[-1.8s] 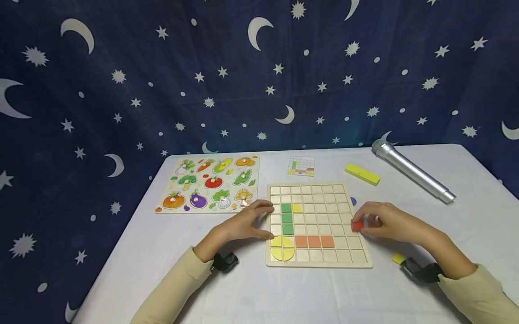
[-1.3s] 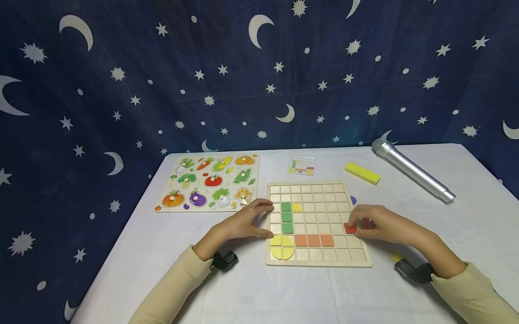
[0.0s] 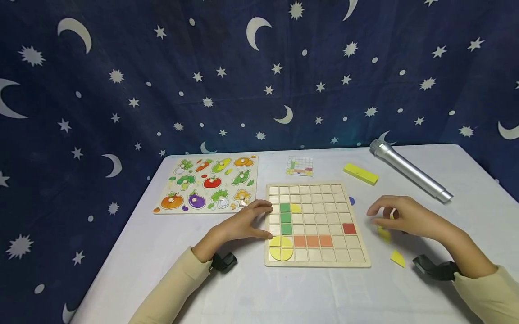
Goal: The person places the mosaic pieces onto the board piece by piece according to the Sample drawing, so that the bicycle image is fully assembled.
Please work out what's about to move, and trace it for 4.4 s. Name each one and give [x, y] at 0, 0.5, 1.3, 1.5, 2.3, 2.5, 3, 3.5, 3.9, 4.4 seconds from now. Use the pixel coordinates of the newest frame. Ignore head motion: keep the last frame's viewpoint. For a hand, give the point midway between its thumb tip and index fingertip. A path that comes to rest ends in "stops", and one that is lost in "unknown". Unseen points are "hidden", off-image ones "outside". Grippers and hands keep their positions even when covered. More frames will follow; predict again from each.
red quarter-circle tile: hidden hidden [405, 229] [403, 227] [382, 223] [372, 223] [349, 227] [340, 231] stops
right hand: [376, 221] [399, 226] [411, 231] [410, 230] [389, 224] [376, 226] [355, 231] [343, 235] stops

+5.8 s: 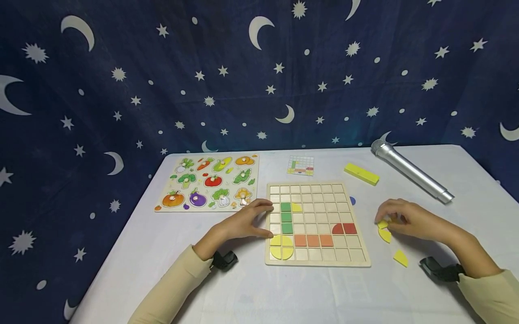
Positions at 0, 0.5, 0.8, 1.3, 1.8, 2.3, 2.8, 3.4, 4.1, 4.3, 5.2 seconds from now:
yellow quarter-circle tile: [383, 225] [380, 223] [379, 223] [374, 225] [366, 233] [353, 238] [342, 242] stops
right hand: [384, 228] [383, 227] [382, 227] [377, 231] [368, 238] [356, 245] [345, 248] [346, 247] [367, 236] [378, 233] [384, 236]

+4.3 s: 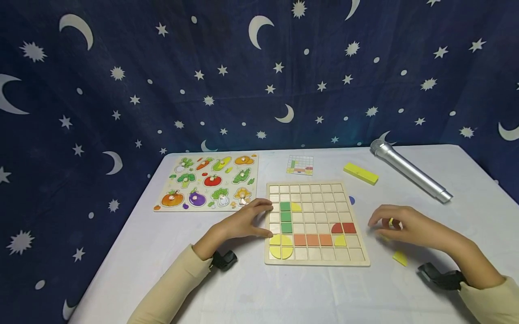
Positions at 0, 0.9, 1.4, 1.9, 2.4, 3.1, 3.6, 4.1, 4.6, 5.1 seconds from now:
yellow quarter-circle tile: [385, 237] [381, 233] [377, 233] [375, 235] [368, 239] [360, 243] [357, 240] stops
right hand: [377, 233] [383, 235] [379, 237] [377, 240] [370, 243] [362, 246] [361, 243] [357, 245] [362, 242] [382, 231]

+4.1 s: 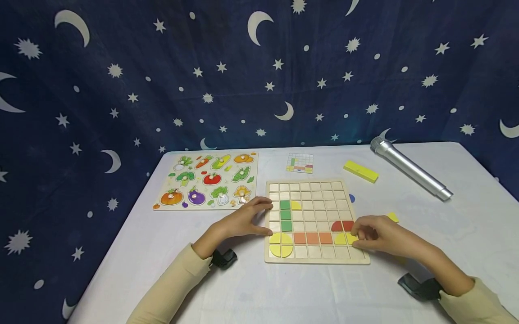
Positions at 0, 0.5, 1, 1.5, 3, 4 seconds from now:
yellow quarter-circle tile: [393, 218] hidden hidden hidden [381, 230] [381, 231]
right hand: [357, 244] [362, 240] [382, 230] [394, 225] [387, 231] [380, 235]

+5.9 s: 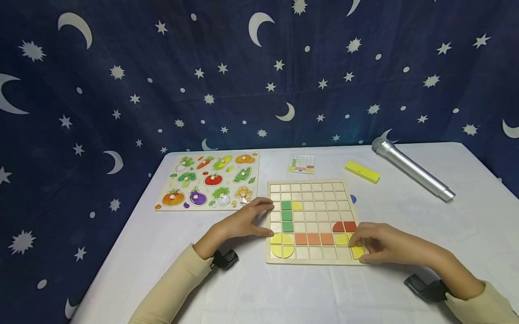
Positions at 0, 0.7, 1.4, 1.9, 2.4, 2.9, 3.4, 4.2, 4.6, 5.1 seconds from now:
yellow quarter-circle tile: [402, 257] [402, 257] [402, 257] [402, 257] [401, 257] [389, 251] [386, 248] [373, 241] [362, 248] [350, 251]
right hand: [358, 257] [362, 254] [387, 246] [400, 255] [404, 260] [394, 255] [391, 252] [376, 246] [366, 253] [357, 260]

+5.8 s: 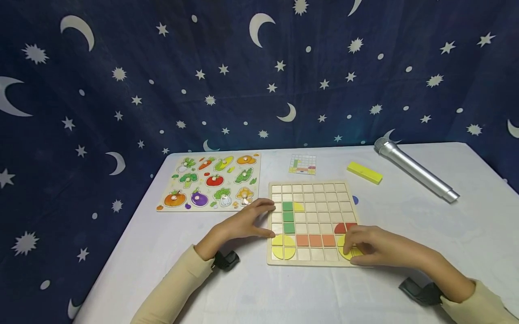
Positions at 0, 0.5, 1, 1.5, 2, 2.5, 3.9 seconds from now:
small blue tile: [356, 200] [356, 200] [356, 200] [356, 200] [356, 200] [356, 201] [364, 212]
right hand: [352, 262] [352, 261] [355, 256] [363, 231] [363, 209] [360, 204] [367, 217]

